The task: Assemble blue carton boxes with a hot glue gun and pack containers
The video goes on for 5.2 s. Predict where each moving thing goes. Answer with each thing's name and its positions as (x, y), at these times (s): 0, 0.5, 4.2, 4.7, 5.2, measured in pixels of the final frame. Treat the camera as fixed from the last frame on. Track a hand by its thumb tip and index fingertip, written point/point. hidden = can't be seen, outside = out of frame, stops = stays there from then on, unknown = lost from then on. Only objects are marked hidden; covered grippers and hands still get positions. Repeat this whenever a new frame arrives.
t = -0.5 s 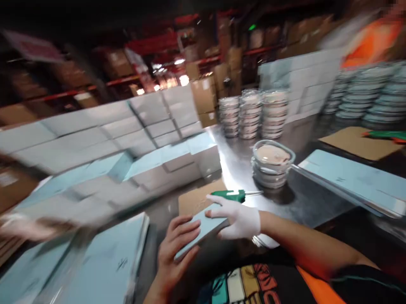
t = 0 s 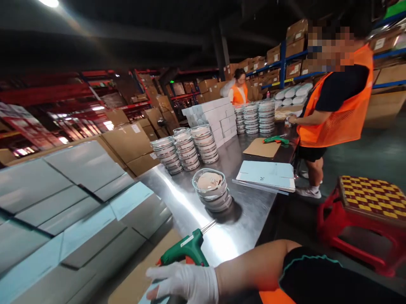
light blue carton box: hidden hidden outside outside (102, 300)

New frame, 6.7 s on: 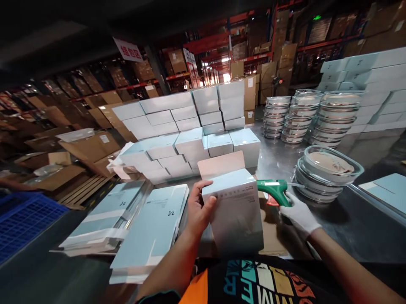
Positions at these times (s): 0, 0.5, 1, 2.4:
light blue carton box: (233, 209) (234, 202) (236, 199) (243, 207)
green hot glue gun: (274, 189) (279, 187) (287, 184) (238, 186)
left hand: (214, 195)/(211, 184) (231, 198)/(222, 184) (230, 199)/(220, 186) (232, 214)/(236, 205)

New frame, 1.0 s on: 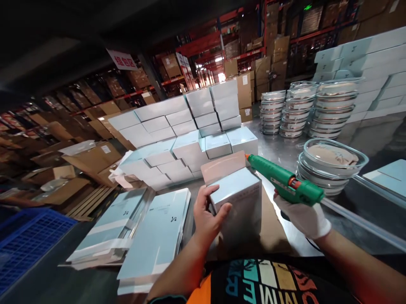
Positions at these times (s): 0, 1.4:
light blue carton box: (235, 201) (242, 209)
green hot glue gun: (285, 182) (235, 188)
left hand: (228, 202)/(218, 188) (230, 217)/(235, 207)
right hand: (270, 192)/(268, 191) (260, 215)/(251, 206)

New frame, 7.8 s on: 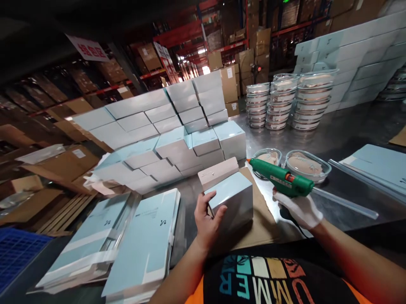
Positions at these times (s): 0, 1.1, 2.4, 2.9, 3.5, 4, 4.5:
light blue carton box: (230, 203) (228, 201) (195, 131) (198, 129) (201, 132) stops
light blue carton box: (146, 241) (146, 241) (146, 241) (146, 241) (151, 225) (188, 214) (238, 203)
green hot glue gun: (282, 178) (242, 184) stops
left hand: (224, 204)/(215, 193) (217, 206)/(206, 195) unknown
right hand: (270, 188)/(273, 195) (243, 203)/(244, 188) (207, 128)/(209, 126) (209, 137)/(209, 131) (260, 176)/(255, 168) (244, 204)/(233, 184) (256, 198)/(239, 171)

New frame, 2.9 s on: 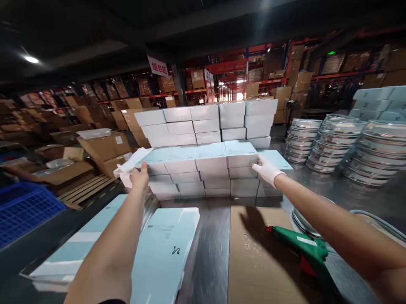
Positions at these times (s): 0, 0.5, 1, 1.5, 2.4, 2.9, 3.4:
light blue carton box: (165, 253) (165, 258) outside outside outside hidden outside
right hand: (249, 165)/(249, 158) (320, 242)/(305, 223) (320, 299)/(278, 239) outside/(301, 230) outside unknown

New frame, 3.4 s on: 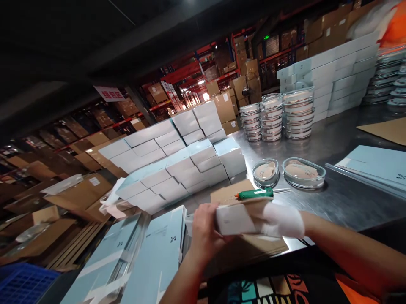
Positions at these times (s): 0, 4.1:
light blue carton box: (238, 218) (226, 228)
left hand: (235, 228)/(218, 201) (233, 231)/(234, 207)
right hand: (254, 202)/(245, 195) (237, 231)/(224, 203)

